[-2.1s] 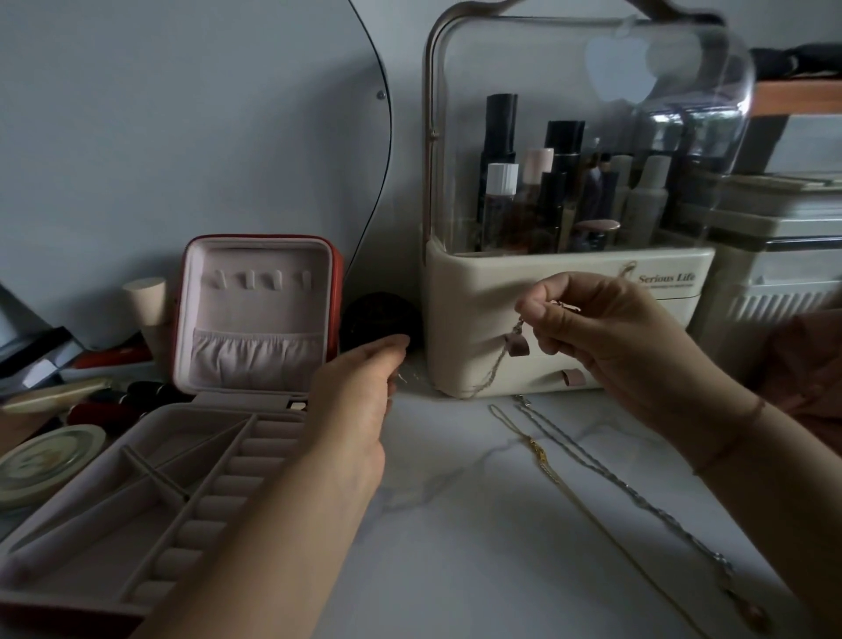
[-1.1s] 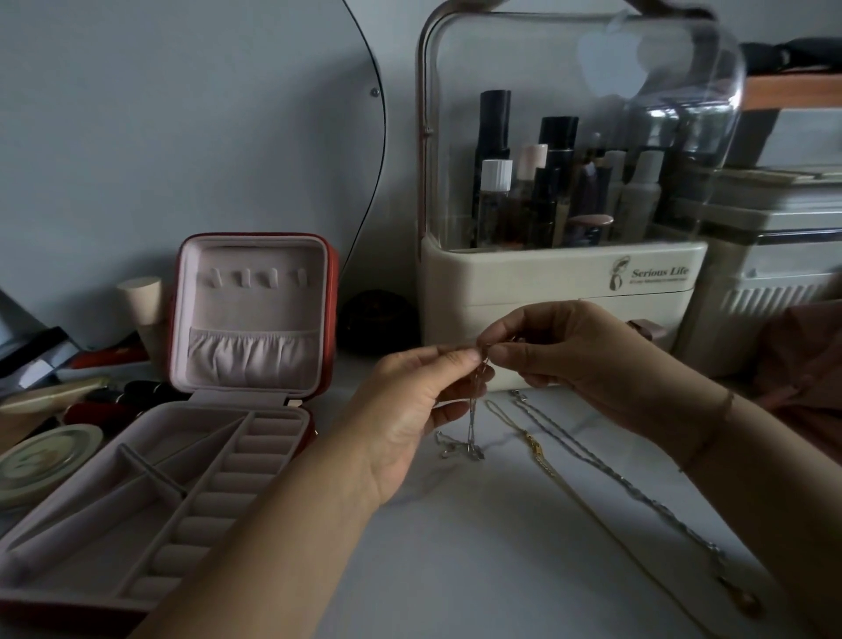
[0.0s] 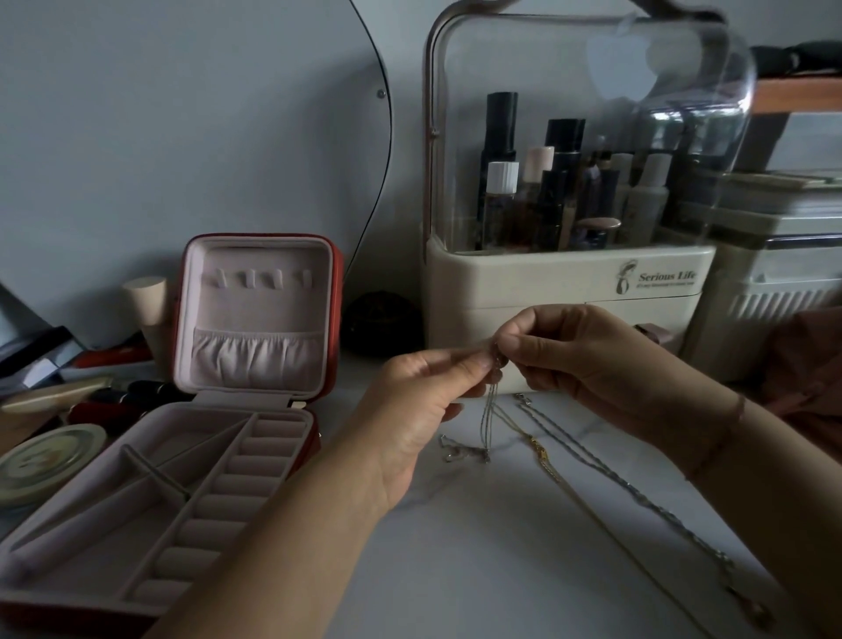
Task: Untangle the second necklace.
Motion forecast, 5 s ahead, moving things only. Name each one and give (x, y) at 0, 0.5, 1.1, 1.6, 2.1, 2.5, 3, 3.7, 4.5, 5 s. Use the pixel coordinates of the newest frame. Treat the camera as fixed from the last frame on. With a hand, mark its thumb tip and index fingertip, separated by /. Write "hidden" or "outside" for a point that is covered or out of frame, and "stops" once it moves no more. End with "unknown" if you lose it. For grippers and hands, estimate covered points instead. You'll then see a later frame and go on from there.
thin silver chain necklace: (487, 415) (489, 410) (481, 413) (491, 405) (493, 405) (488, 404) (491, 408) (502, 405) (490, 408) (487, 406)
left hand: (489, 354)/(504, 355) (493, 357)/(504, 365) (483, 360)/(499, 371) (476, 346)/(475, 342) (498, 347)/(500, 342) (490, 349)/(498, 348) (491, 351)/(497, 352) (505, 356)/(511, 353) (489, 357)/(502, 359) (490, 350)/(517, 370)
right hand: (502, 349)/(494, 355) (503, 353)/(490, 355) (494, 361)/(485, 367) (503, 351)/(497, 356) (503, 350)/(500, 357) (504, 366)/(488, 362) (497, 360)/(492, 367) (506, 351)/(502, 350) (492, 371)/(497, 364) (503, 377)/(489, 363)

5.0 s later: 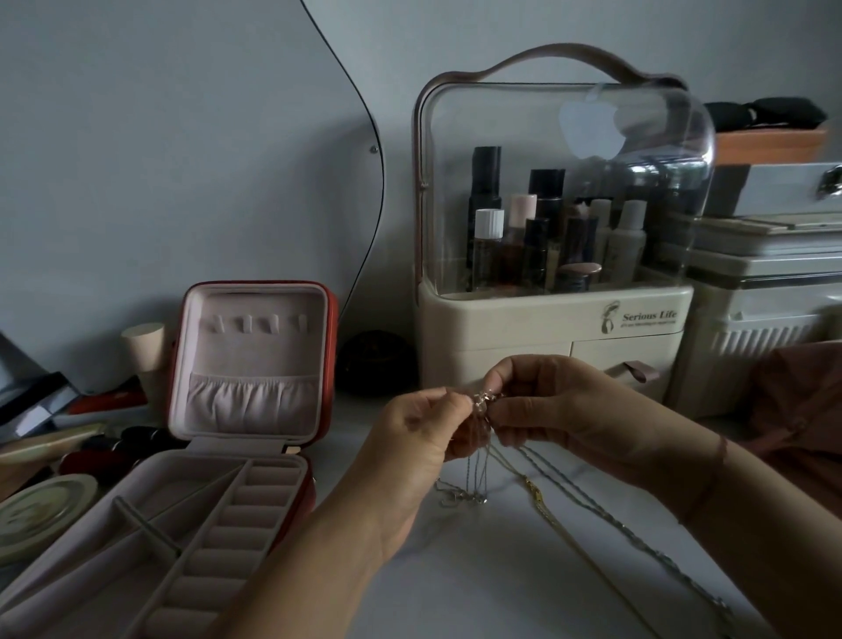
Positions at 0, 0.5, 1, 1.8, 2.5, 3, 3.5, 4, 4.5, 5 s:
thin silver chain necklace: (479, 451) (490, 454) (487, 454) (494, 447) (486, 456) (488, 459) (484, 456) (505, 449) (483, 436) (506, 389)
left hand: (480, 394)/(508, 413) (504, 400)/(508, 403) (483, 393)/(499, 403) (502, 401)/(504, 393) (491, 407)/(488, 407) (483, 405)/(492, 411) (464, 400)/(484, 418) (491, 407)/(501, 400) (452, 382)/(460, 391) (392, 357)/(384, 385)
right hand: (494, 421)/(480, 407) (494, 398)/(487, 396) (494, 404)/(484, 398) (499, 388)/(493, 391) (492, 401)/(480, 404) (483, 413)/(478, 411) (487, 403)/(480, 411) (500, 393)/(492, 402) (500, 397)/(494, 409) (522, 353)/(515, 361)

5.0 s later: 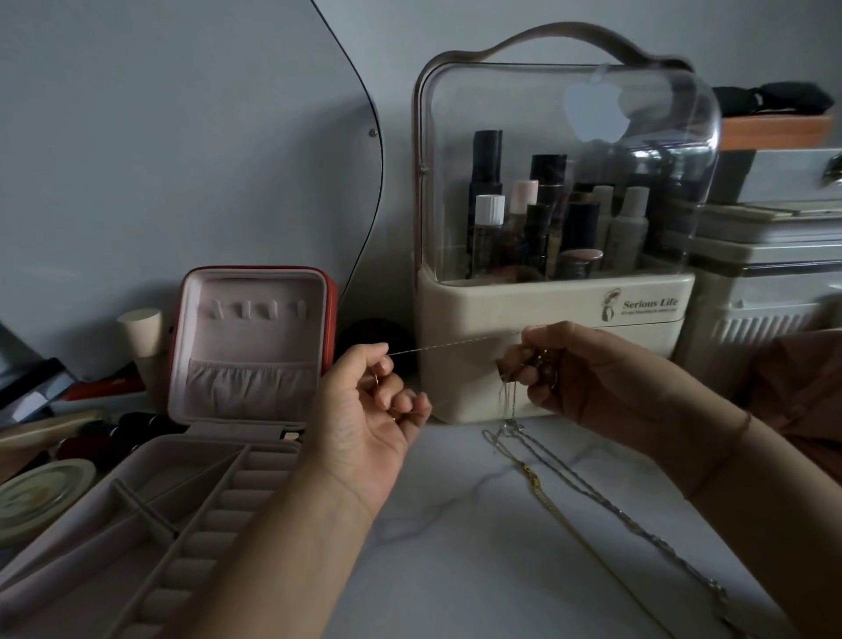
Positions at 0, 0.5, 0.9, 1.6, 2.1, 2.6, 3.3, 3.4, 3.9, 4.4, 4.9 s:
thin silver chain necklace: (507, 375) (503, 379) (501, 383) (492, 445) (481, 392) (499, 407) (500, 436) (493, 442) (498, 446) (505, 437) (490, 447)
left hand: (391, 343)/(384, 370) (398, 373)/(402, 404) (459, 384)/(439, 416) (507, 396)/(504, 389) (451, 359)/(471, 364) (460, 372)/(456, 395) (473, 374)/(482, 380) (473, 374)/(482, 373) (479, 373)/(483, 377) (480, 373)/(485, 390) (489, 386)/(503, 378)
right hand: (522, 339)/(515, 347) (530, 328)/(525, 333) (519, 333)/(511, 344) (504, 350)/(501, 360) (516, 343)/(513, 351) (522, 333)/(523, 345) (494, 383)/(475, 376) (490, 386)/(474, 388) (490, 393)/(476, 395) (503, 366)/(494, 371) (499, 371)/(496, 378)

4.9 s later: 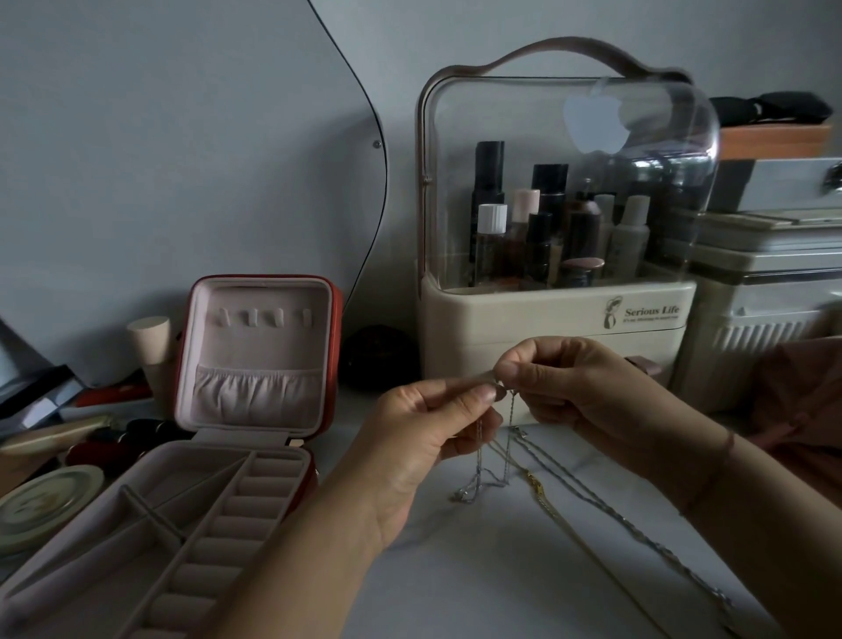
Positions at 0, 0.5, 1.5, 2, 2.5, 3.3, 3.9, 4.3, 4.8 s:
thin silver chain necklace: (493, 455) (496, 447) (518, 439) (515, 456) (508, 445) (510, 441) (485, 434) (494, 396) (495, 390)
left hand: (492, 394)/(506, 386) (484, 389)/(500, 393) (507, 407)/(509, 407) (523, 416)/(525, 409) (445, 370)/(470, 394) (522, 408)/(521, 407) (469, 368)/(455, 405) (450, 358)/(431, 399) (422, 363)/(396, 379)
right hand: (502, 379)/(498, 385) (501, 385)/(491, 389) (502, 365)/(496, 367) (496, 365)/(486, 372) (498, 406)/(482, 403) (502, 375)/(494, 379) (486, 390)/(488, 399) (524, 342)/(505, 366) (547, 313)/(547, 336)

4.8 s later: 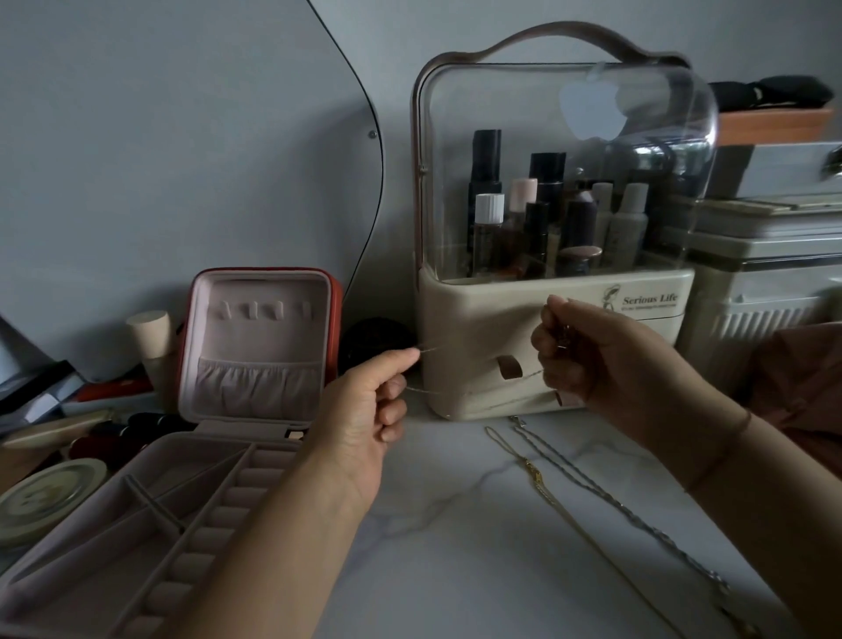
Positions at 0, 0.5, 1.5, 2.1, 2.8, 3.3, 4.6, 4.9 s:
thin silver chain necklace: (493, 379) (475, 366) (477, 444) (444, 453) (446, 444) (488, 435) (478, 431) (475, 428)
left hand: (421, 353)/(395, 369) (396, 353)/(372, 378) (443, 373)/(448, 381) (473, 378)/(484, 384) (463, 373)/(476, 382) (493, 385)/(497, 380) (463, 377)/(483, 392) (465, 385)/(480, 393)
right hand: (545, 302)/(545, 325) (530, 313)/(518, 327) (494, 392)/(478, 375) (494, 392)/(471, 380) (494, 369)/(481, 372) (491, 373)/(481, 381) (490, 381)/(477, 383) (488, 373)/(477, 379)

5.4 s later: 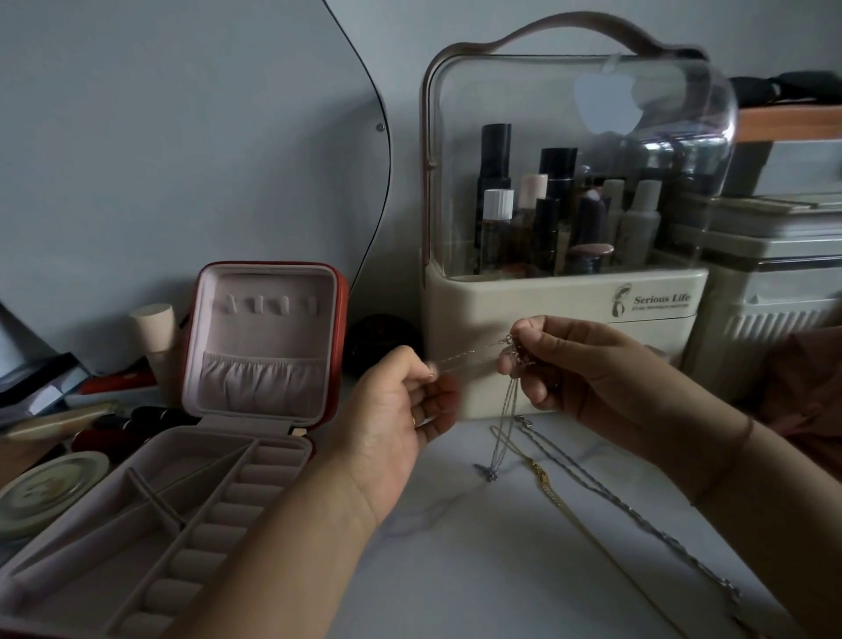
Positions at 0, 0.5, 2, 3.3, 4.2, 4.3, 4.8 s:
thin silver chain necklace: (508, 395) (508, 367) (540, 359) (510, 393) (495, 423) (489, 431) (469, 414)
left hand: (432, 369)/(438, 376) (389, 323)/(376, 349) (433, 351)/(426, 355) (452, 374)/(447, 384) (494, 379)/(507, 390) (500, 391)/(510, 390) (475, 378)/(489, 392)
right hand: (520, 333)/(510, 347) (530, 323)/(513, 336) (547, 319)/(539, 326) (524, 339)/(516, 352) (512, 352)/(498, 360) (515, 348)/(501, 357) (506, 357)/(500, 374)

